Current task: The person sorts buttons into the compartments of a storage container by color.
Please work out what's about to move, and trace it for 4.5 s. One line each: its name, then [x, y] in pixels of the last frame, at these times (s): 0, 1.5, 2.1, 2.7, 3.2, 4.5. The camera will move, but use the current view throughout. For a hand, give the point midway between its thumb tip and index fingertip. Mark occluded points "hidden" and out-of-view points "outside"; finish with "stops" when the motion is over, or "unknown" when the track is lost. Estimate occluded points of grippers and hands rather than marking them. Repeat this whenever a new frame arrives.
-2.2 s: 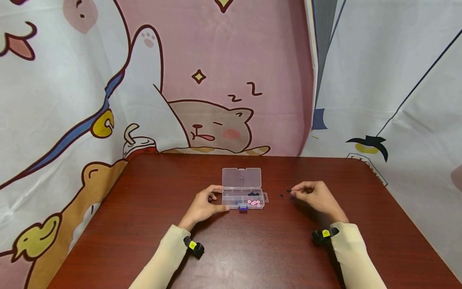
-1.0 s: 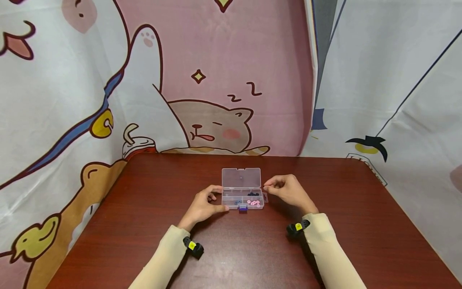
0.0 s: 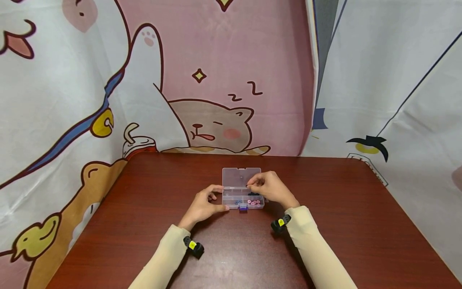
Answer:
right hand: [253, 188] [275, 187] [288, 192] [298, 196] stops

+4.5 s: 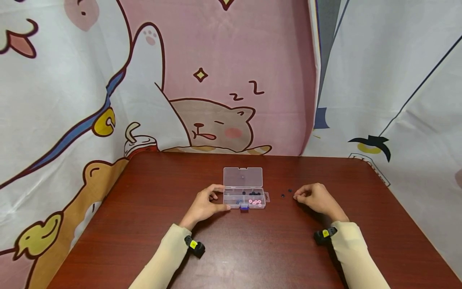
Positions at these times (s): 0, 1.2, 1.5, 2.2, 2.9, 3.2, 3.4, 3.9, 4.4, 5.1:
small black button: [295, 199] [300, 207] [301, 209] [301, 209] [300, 208] [300, 207] [300, 206] [295, 201] [287, 195] [269, 190]
right hand: [302, 198] [308, 206] [309, 209] [309, 209] [308, 208] [308, 207] [308, 206] [303, 202] [294, 197] [277, 192]

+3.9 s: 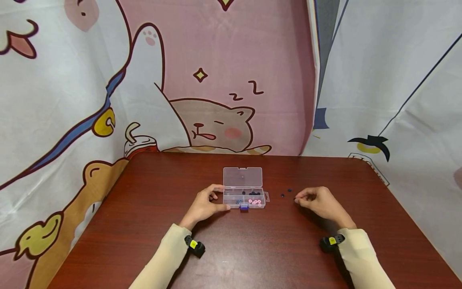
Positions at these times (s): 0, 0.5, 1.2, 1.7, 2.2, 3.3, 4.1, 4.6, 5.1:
small black button: [295, 201] [286, 195] [269, 190] [260, 187] [251, 188] [247, 194] stops
right hand: [302, 202] [294, 197] [276, 191] [266, 189] [258, 189] [267, 185] [284, 192] [289, 197] [289, 197]

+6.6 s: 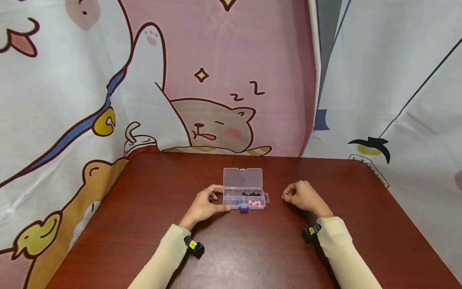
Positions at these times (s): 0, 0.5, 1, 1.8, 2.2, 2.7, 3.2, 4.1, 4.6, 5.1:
small black button: [282, 197] [281, 197] [279, 193] [264, 189] [254, 187] [248, 187] hidden hidden hidden hidden
right hand: [290, 198] [289, 198] [286, 194] [270, 190] [261, 188] [254, 188] [258, 185] [284, 180] [293, 186] [296, 191]

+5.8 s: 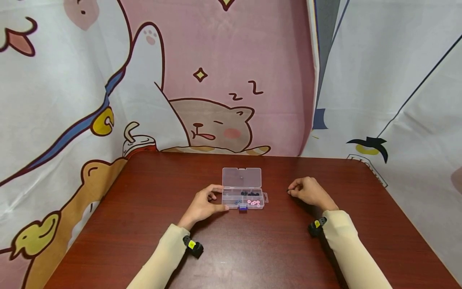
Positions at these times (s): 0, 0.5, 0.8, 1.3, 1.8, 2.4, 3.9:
small black button: [288, 191] [288, 192] [288, 192] [288, 192] [284, 190] [274, 188] [243, 186]
right hand: [295, 192] [296, 193] [296, 193] [295, 192] [292, 191] [280, 189] [248, 187]

